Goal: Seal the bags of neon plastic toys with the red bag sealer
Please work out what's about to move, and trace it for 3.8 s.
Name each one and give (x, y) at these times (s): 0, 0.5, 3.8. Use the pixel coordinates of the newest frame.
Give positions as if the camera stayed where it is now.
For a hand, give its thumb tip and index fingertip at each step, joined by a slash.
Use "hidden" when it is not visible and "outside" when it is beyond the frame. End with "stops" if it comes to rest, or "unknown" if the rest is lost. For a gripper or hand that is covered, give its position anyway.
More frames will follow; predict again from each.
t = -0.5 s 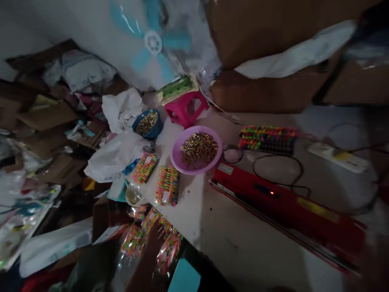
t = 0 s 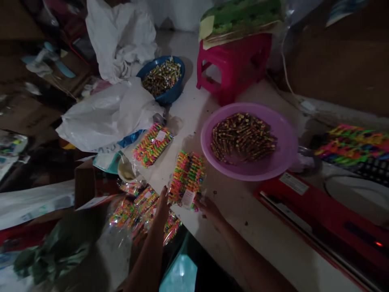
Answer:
clear bag of neon toys: (187, 179) (221, 235) hidden
left hand: (165, 189)/(167, 185) (207, 256)/(211, 255) unknown
right hand: (194, 200)/(195, 198) outside/(245, 291) unknown

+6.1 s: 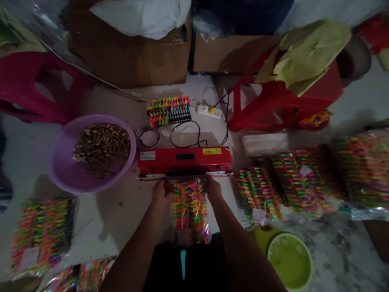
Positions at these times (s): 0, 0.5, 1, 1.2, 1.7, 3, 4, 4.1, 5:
left hand: (167, 179)/(167, 180) (165, 179)/(163, 180) (167, 160)/(159, 163) (166, 170)/(162, 169) (165, 173)/(165, 169) (168, 164)/(167, 156) (165, 165)/(165, 165) (167, 165)/(165, 164) (166, 160)/(165, 156)

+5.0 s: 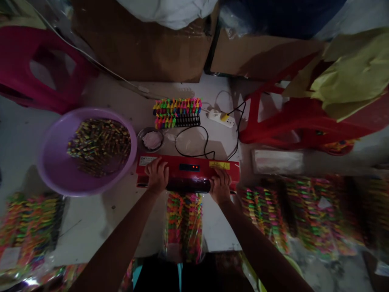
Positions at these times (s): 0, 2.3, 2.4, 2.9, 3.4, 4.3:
clear bag of neon toys: (184, 226) (125, 250) (122, 251) (108, 255) (102, 260) outside
red bag sealer: (188, 174) (181, 181) stops
left hand: (167, 168)/(167, 163) (109, 216)/(120, 215) (117, 205)/(121, 211) (103, 213)/(112, 213) (104, 217)/(106, 213) (45, 291)/(56, 280)
right hand: (211, 179)/(210, 178) (150, 249)/(158, 245) (151, 249)/(160, 244) (147, 257)/(154, 244) (148, 257)/(156, 246) (46, 255)/(61, 242)

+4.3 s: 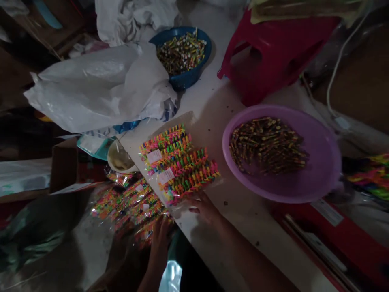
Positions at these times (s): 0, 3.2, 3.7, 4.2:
clear bag of neon toys: (188, 174) (172, 146) stops
left hand: (168, 225)/(166, 217) outside unknown
right hand: (187, 199)/(190, 195) outside/(197, 250) unknown

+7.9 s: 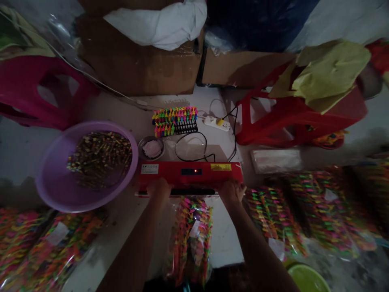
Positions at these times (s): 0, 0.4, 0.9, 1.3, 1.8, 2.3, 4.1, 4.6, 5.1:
clear bag of neon toys: (191, 239) (191, 239) (191, 239) (191, 239) (191, 239) (191, 239) hidden (44, 257) (44, 257)
left hand: (172, 185)/(167, 189) (164, 184)/(166, 187) (166, 188)/(168, 184) (170, 185)/(170, 187) (170, 179)/(170, 180) (171, 179)/(169, 171) outside unknown
right hand: (219, 184)/(221, 188) (212, 179)/(209, 181) (214, 188)/(213, 187) (215, 179)/(215, 177) (218, 184)/(212, 181) (217, 185)/(211, 180) unknown

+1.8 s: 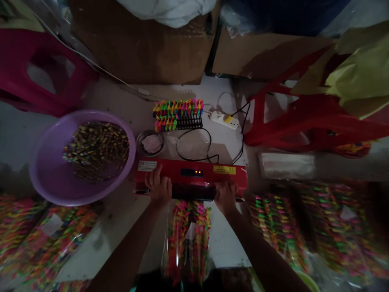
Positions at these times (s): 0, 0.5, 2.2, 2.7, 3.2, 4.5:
clear bag of neon toys: (188, 241) (188, 241) hidden (39, 246) stops
left hand: (168, 179)/(169, 179) (169, 178)/(168, 170) outside unknown

